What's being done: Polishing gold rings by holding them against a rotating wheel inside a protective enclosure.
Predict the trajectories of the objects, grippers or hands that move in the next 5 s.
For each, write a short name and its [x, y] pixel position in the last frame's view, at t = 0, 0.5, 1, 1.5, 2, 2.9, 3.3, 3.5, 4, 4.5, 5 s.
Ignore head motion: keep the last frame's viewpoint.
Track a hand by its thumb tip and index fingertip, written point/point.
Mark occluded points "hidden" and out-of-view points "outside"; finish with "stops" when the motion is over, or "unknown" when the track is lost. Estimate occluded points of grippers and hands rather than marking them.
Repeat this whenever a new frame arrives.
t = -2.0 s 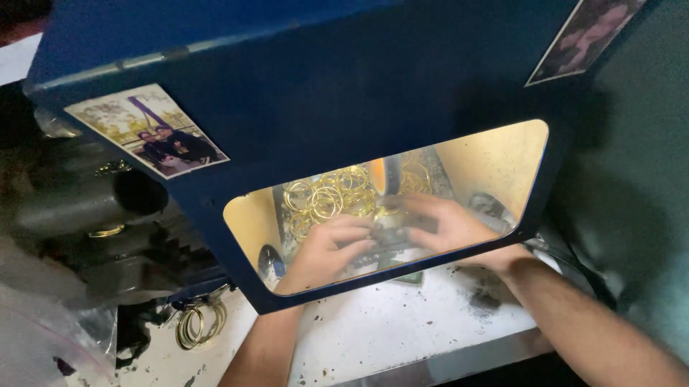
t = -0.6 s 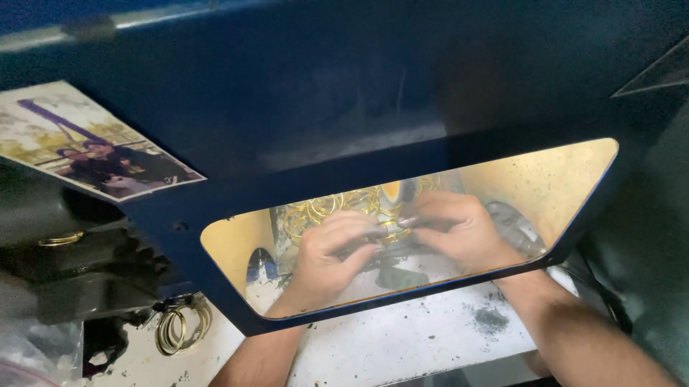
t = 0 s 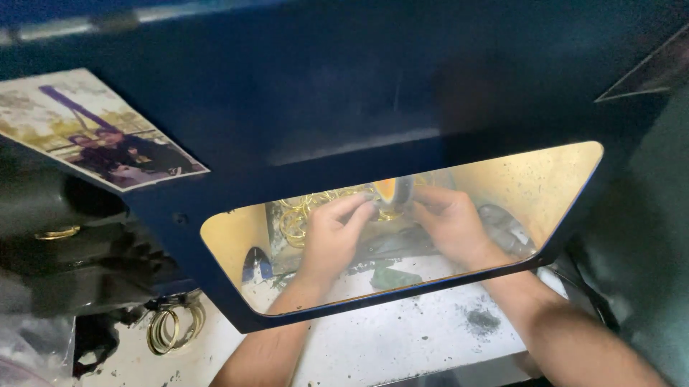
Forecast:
gold bangle ring: [392, 210] [400, 223] [397, 215] [392, 213] [393, 221] [394, 211] [393, 224] [393, 225] [392, 210] [395, 211] [395, 226]
left hand: [378, 204]/[379, 197] [386, 228]/[389, 224] [381, 214]/[385, 209] [376, 203]/[381, 201] [382, 221]/[381, 213] [376, 206]/[376, 200] [381, 227]/[381, 217] [384, 228]/[383, 217] [372, 204]/[370, 201] [369, 202]/[369, 201] [386, 210]/[386, 212]
right hand: [401, 207]/[393, 192] [418, 228]/[414, 224] [409, 210]/[403, 200] [406, 205]/[396, 197] [407, 214]/[402, 212] [408, 205]/[396, 196] [406, 228]/[398, 223] [409, 223]/[400, 219] [402, 205]/[388, 199] [411, 207]/[400, 208] [394, 243]/[388, 228]

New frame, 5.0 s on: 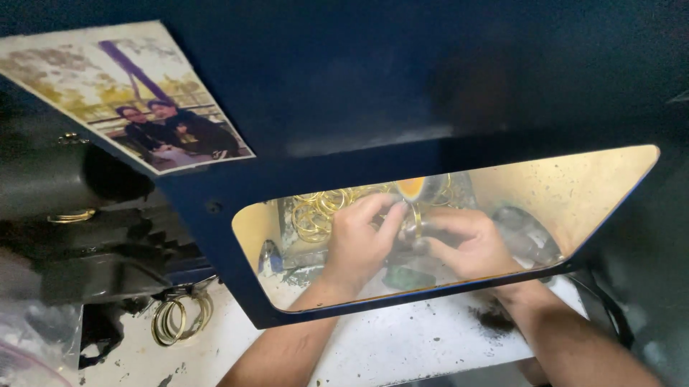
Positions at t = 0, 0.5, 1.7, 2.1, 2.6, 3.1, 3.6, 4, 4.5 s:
left hand: [405, 206]/[404, 209] [409, 206]/[410, 213] [407, 214]/[405, 219] [405, 213]/[403, 220] [414, 223]/[411, 234] [407, 217]/[405, 236] [402, 222]/[405, 239] [407, 224]/[413, 241] [406, 229]/[406, 243]
right hand: [412, 241]/[406, 225] [418, 238]/[411, 226] [413, 237]/[409, 227] [409, 226]/[406, 222] [422, 237]/[415, 233] [416, 230]/[410, 225] [413, 222]/[408, 217] [421, 229]/[416, 222] [418, 253]/[416, 243]

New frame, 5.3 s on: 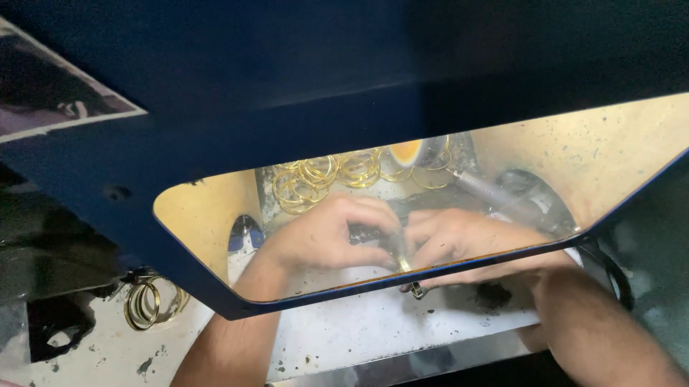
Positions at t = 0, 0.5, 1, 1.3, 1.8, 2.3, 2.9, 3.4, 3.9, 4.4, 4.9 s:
gold bangle ring: [405, 264] [394, 282] [386, 267] [388, 266] [389, 250] [410, 189] [404, 179] [406, 184] [405, 178] [410, 180] [402, 177]
green polishing compound bar: [410, 246] [412, 241] [400, 177] [408, 177] [418, 231] [417, 241] stops
left hand: [399, 266]/[410, 248] [383, 280]/[394, 269] [386, 285]/[394, 266] [387, 281]/[390, 262] [387, 274]/[387, 253] [393, 205]/[392, 189] [382, 173]/[389, 170] [385, 191]/[391, 183] [381, 171]/[391, 165] [390, 192]/[403, 187] [377, 172]/[395, 171]
right hand: [410, 285]/[422, 289] [406, 265]/[388, 226] [397, 195]/[403, 167] [405, 194]/[410, 168] [413, 245]/[400, 213] [425, 196]/[414, 179] [419, 172]/[415, 158] [422, 195]/[420, 169] [425, 178]/[428, 161] [428, 183]/[419, 167] [419, 172]/[407, 159]

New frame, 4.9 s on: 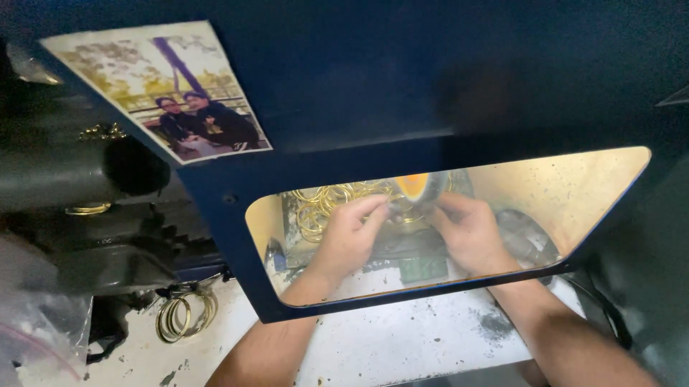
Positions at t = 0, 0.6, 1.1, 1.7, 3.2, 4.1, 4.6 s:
left hand: [388, 206]/[403, 206] [396, 210]/[402, 206] [388, 205]/[392, 201] [400, 226]/[401, 217] [388, 214]/[393, 206] [389, 213]/[396, 208] [392, 208]/[403, 207]
right hand: [424, 208]/[414, 197] [434, 213]/[421, 199] [422, 210]/[408, 206] [435, 223]/[421, 223] [423, 210]/[417, 208] [425, 211]/[409, 210] [427, 213]/[416, 214]

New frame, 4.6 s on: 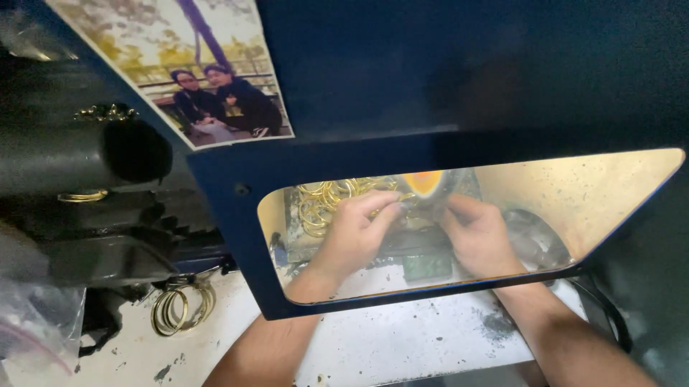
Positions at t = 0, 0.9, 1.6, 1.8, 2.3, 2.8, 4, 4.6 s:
gold bangle ring: [421, 205] [417, 207] [424, 209] [426, 220] [425, 212] [418, 210] [417, 211] [421, 218]
left hand: [400, 205]/[412, 204] [393, 201]/[399, 196] [402, 212]/[410, 205] [405, 229]/[419, 222] [409, 208]/[420, 202] [396, 207]/[409, 204] [393, 210]/[406, 207] [401, 224]/[409, 213]
right hand: [435, 211]/[424, 212] [433, 206]/[418, 194] [440, 210]/[432, 208] [443, 217]/[434, 219] [440, 211]/[430, 203] [432, 211]/[425, 203] [432, 211]/[421, 208] [432, 224]/[427, 218]

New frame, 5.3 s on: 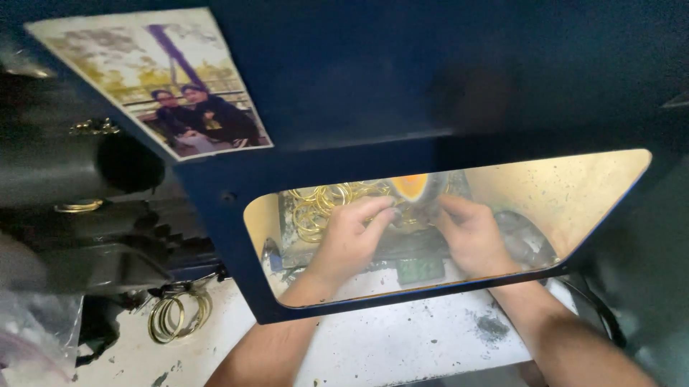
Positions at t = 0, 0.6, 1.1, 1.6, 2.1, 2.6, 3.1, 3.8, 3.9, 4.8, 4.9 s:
left hand: [390, 210]/[399, 204] [389, 216]/[400, 210] [395, 217]/[397, 206] [392, 207]/[396, 204] [393, 219]/[396, 211] [396, 218]/[400, 210] [390, 203]/[396, 202] [390, 227]/[399, 216] [394, 230]/[403, 220] [388, 207]/[403, 205] [391, 206]/[406, 205]
right hand: [427, 208]/[414, 203] [424, 211]/[412, 204] [430, 211]/[418, 204] [429, 207]/[413, 199] [426, 217]/[418, 221] [430, 217]/[422, 216] [429, 209]/[418, 200] [426, 230]/[419, 225] [428, 232]/[419, 225] [426, 210]/[412, 204] [426, 212]/[411, 208]

